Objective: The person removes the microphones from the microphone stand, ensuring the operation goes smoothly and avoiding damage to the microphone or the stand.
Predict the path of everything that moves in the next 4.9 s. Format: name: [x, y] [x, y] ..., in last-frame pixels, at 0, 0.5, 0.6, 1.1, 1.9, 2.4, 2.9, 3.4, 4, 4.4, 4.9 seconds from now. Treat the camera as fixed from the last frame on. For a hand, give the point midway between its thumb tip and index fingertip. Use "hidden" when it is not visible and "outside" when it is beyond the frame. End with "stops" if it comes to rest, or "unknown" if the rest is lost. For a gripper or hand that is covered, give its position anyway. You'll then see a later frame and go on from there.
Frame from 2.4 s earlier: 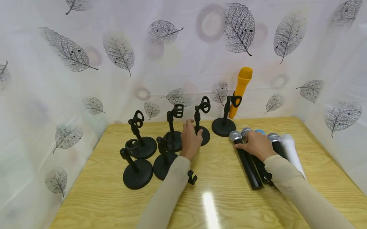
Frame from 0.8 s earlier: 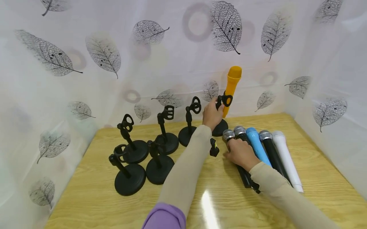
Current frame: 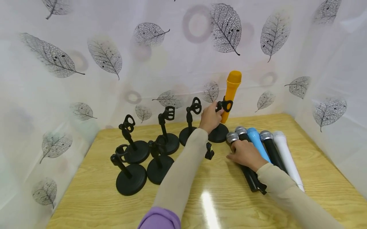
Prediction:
orange microphone: [231, 95] [232, 99] [232, 100] [232, 105] [226, 115] [221, 120] [213, 125] [207, 130] [204, 132] stops
black microphone stand with ring clip: [219, 122] [218, 126] [219, 126] [219, 132] [213, 143] [208, 150] [201, 154] [196, 158] [193, 160] stops
black microphone with silver head: [243, 162] [245, 165] [245, 165] [246, 167] [241, 170] [234, 174] stops
left hand: [223, 108] [222, 113] [223, 114] [223, 120] [216, 133] [209, 139] [202, 143] [196, 147] stops
right hand: [231, 157] [231, 154] [231, 153] [231, 154] [230, 152] [227, 149] [221, 140] [208, 133] [201, 135] stops

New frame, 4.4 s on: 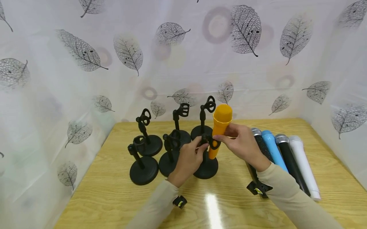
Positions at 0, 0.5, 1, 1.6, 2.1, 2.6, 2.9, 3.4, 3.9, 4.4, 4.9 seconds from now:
orange microphone: [218, 130] [219, 130] [221, 124] [223, 116] [228, 107] [247, 87] [254, 90] [260, 108] [259, 131] [255, 145] [254, 153]
right hand: [215, 134] [215, 133] [217, 128] [219, 120] [225, 111] [241, 93] [248, 94] [257, 107] [257, 122] [251, 135] [251, 145]

